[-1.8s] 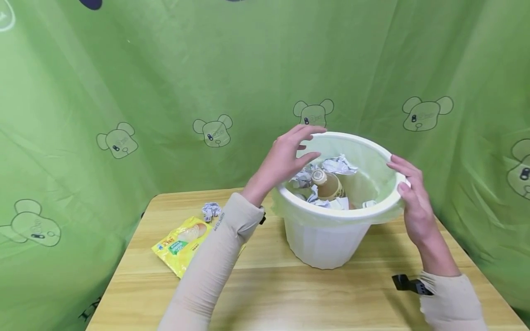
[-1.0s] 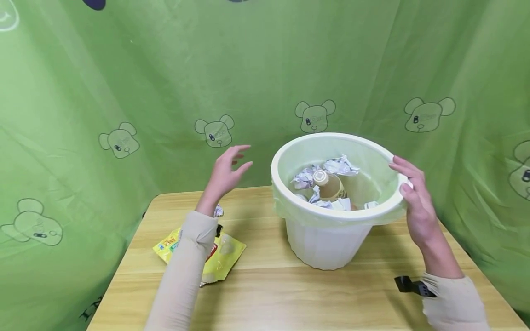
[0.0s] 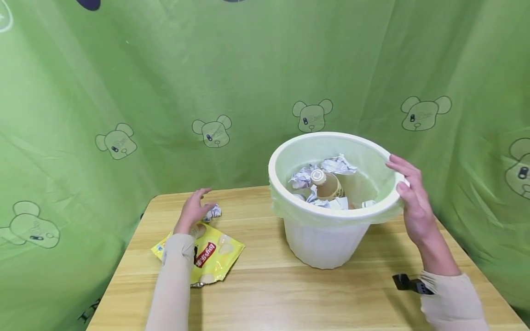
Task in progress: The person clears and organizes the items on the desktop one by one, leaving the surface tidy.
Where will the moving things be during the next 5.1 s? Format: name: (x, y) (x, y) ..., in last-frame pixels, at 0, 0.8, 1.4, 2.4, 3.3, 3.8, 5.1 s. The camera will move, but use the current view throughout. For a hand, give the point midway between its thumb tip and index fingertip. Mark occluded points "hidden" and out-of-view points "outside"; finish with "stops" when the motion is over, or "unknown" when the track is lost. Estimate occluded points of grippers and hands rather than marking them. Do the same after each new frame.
crumpled white paper ball: (212, 212) (213, 212) (215, 209) (220, 184) (233, 171) (239, 161) (274, 140)
left hand: (227, 196) (229, 213) (231, 207) (237, 184) (249, 171) (255, 162) (289, 140)

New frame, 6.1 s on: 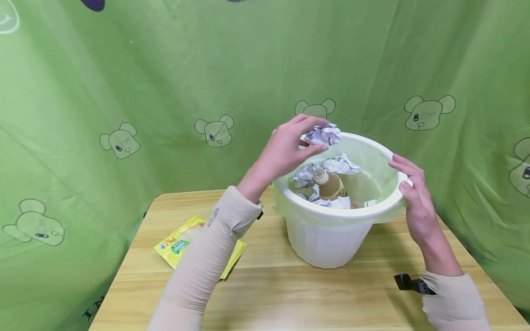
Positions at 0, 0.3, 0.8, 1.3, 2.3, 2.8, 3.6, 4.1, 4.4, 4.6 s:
crumpled white paper ball: (323, 135) (331, 141) (359, 191) stops
yellow Lay's chip bag: (184, 244) (184, 244) (184, 244) (184, 244) (184, 244) (184, 244) (184, 244) (203, 252) (203, 254) (205, 257)
left hand: (339, 136) (346, 142) (358, 154) (353, 157) (319, 149) (273, 164) (214, 219) (195, 234) stops

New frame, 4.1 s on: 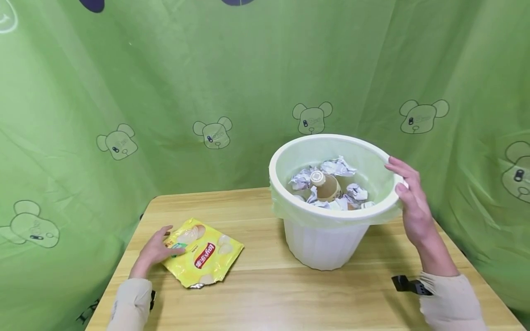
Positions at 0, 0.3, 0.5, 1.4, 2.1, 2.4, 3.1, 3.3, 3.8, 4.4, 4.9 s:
yellow Lay's chip bag: (200, 253) (200, 255) (203, 258) (203, 233) (199, 205) (199, 194) (208, 173) (214, 168) (236, 161) (258, 160) (284, 162)
left hand: (193, 236) (191, 238) (192, 239) (186, 220) (177, 199) (177, 188) (183, 168) (187, 164) (207, 155) (228, 150) (248, 150)

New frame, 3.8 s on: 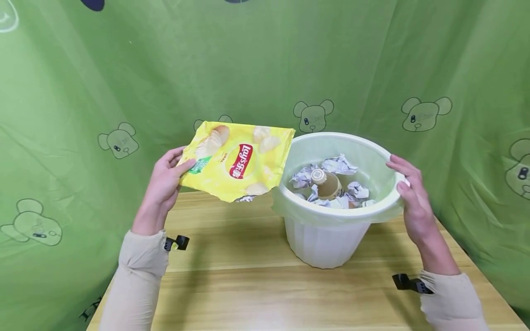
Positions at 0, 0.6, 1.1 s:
yellow Lay's chip bag: (236, 160) (259, 159) (284, 161)
left hand: (208, 153) (229, 148) (249, 149)

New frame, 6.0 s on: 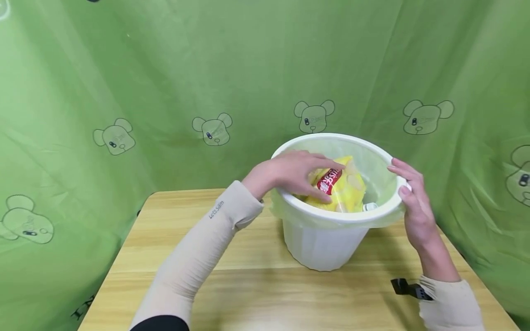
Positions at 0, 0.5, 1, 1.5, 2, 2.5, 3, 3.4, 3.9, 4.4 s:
left hand: (350, 183) (346, 189) (344, 189) (344, 191) (337, 189) (340, 192) (341, 194) (341, 197) (344, 195) (340, 182)

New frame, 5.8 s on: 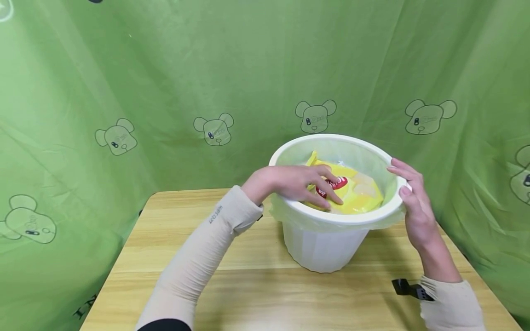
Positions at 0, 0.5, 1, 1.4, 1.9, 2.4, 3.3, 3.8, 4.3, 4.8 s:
left hand: (345, 206) (348, 205) (353, 192) (349, 185) (354, 206) (359, 207) (361, 202) (360, 182) (355, 198) (358, 197)

